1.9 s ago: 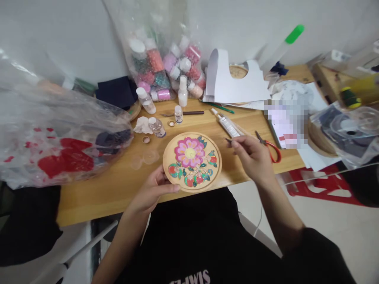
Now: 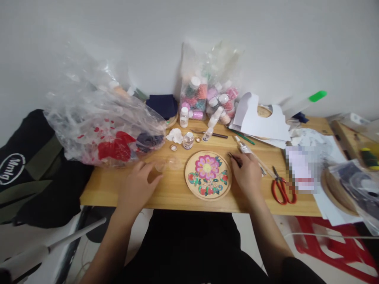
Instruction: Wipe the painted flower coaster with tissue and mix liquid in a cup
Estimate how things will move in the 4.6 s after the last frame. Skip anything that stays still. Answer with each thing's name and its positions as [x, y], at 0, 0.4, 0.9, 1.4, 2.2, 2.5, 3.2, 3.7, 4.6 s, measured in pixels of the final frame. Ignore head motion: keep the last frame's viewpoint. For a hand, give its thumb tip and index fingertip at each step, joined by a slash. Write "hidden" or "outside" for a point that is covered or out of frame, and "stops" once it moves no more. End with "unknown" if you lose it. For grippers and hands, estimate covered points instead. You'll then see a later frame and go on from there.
clear bottle with blue and white label: [188, 140] [188, 140] [188, 140] [188, 140] [178, 155] [177, 161] [167, 187] [168, 192] [170, 191]
left hand: [159, 173]/[157, 162] [162, 171]/[159, 160] [160, 171]/[160, 162] [159, 171]/[158, 163] [182, 158]/[181, 145] [181, 165]/[181, 155] [167, 193]/[172, 183] [166, 199]/[171, 194] [170, 198]/[172, 195]
right hand: [233, 157]/[230, 157] [229, 154]/[228, 154] [179, 172]/[178, 162] [194, 142]/[196, 135] [181, 152]/[178, 149] [175, 163]/[174, 156] [171, 185]/[173, 188] [173, 191]/[176, 199] [174, 190]/[177, 195]

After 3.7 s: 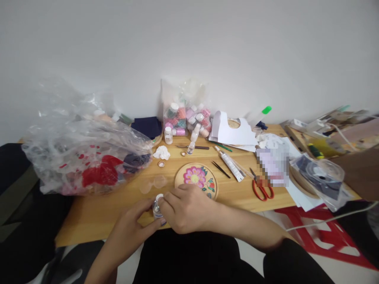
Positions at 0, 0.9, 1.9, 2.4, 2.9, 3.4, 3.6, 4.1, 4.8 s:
clear bottle with blue and white label: [159, 207] [161, 207] [163, 203] [164, 202] [163, 202] [168, 202] [167, 201] [170, 201] [176, 213]
left hand: [159, 216]/[162, 210] [162, 213]/[164, 210] [165, 208]/[166, 203] [164, 208]/[169, 203] [163, 205]/[167, 193] [168, 205]/[170, 195] [169, 205]/[170, 193] [170, 205]/[169, 194] [181, 223]/[180, 207]
right hand: [163, 203]/[167, 212] [165, 203]/[169, 208] [171, 196]/[174, 202] [172, 193]/[177, 203] [173, 194]/[176, 200] [174, 201]/[175, 200] [177, 201]/[173, 198] [175, 203]/[175, 204] [176, 206]/[178, 211]

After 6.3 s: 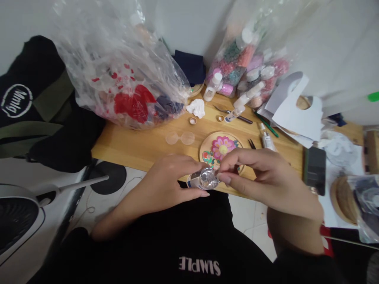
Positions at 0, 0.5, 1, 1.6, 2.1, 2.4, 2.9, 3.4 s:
clear bottle with blue and white label: [204, 179] [206, 179] [207, 179] [206, 172] [208, 167] [224, 162] [235, 157] [250, 159]
small clear plastic cup: [188, 138] [188, 138] [188, 138] [188, 138] [188, 138] [188, 138] [198, 143] [219, 149]
left hand: [207, 194]/[206, 179] [207, 188]/[210, 177] [207, 184]/[212, 173] [210, 187]/[211, 170] [201, 173]/[204, 154] [182, 144]/[183, 133] [202, 151]/[205, 134] [225, 145]/[204, 148]
right hand: [218, 177]/[221, 180] [219, 176]/[224, 183] [217, 176]/[223, 180] [214, 187]/[212, 159] [206, 180]/[211, 158] [222, 173]/[227, 154] [229, 168]/[231, 147] [236, 171]/[248, 145]

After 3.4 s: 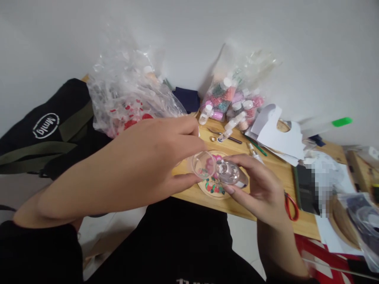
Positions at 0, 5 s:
clear bottle with blue and white label: [232, 174] [236, 180]
small clear plastic cup: [203, 165] [203, 173]
left hand: [205, 161]/[193, 164] [203, 172]/[198, 174]

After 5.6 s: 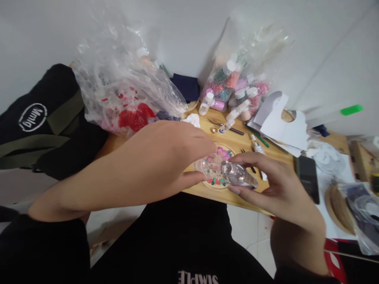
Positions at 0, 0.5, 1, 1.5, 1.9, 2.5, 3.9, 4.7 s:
clear bottle with blue and white label: [239, 174] [237, 174] [235, 172] [236, 173] [236, 173] [237, 174] [232, 165] [232, 165]
small clear plastic cup: [209, 166] [213, 166] [213, 166] [214, 167] [214, 167] [216, 169] [185, 146] [185, 146]
right hand: [230, 185]/[232, 164] [230, 186]/[233, 164] [228, 187]/[231, 165] [227, 185]/[231, 165] [228, 186]/[232, 165] [229, 187]/[233, 166] [224, 175]/[236, 156] [228, 175]/[246, 157]

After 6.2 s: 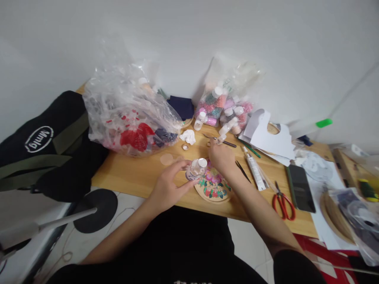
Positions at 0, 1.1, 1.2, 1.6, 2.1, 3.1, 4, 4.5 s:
clear bottle with blue and white label: [196, 169] [187, 151] [189, 151] [192, 155] [195, 158] [201, 164] [204, 171] [204, 165]
gold screw cap: [209, 144] [214, 141] [212, 143] [207, 146] [211, 148] [219, 156] [224, 160] [224, 156]
left hand: [195, 179]/[193, 165] [188, 161]/[185, 147] [189, 162]/[187, 148] [192, 166]/[190, 150] [194, 169]/[193, 153] [198, 172]/[200, 159] [202, 185]/[203, 168] [202, 172]/[200, 159]
right hand: [211, 147]/[210, 144] [211, 147]/[204, 137] [211, 149]/[202, 140] [213, 150]/[201, 145] [215, 152]/[198, 150] [222, 160]/[214, 160] [227, 166]/[215, 163] [219, 159]/[228, 162]

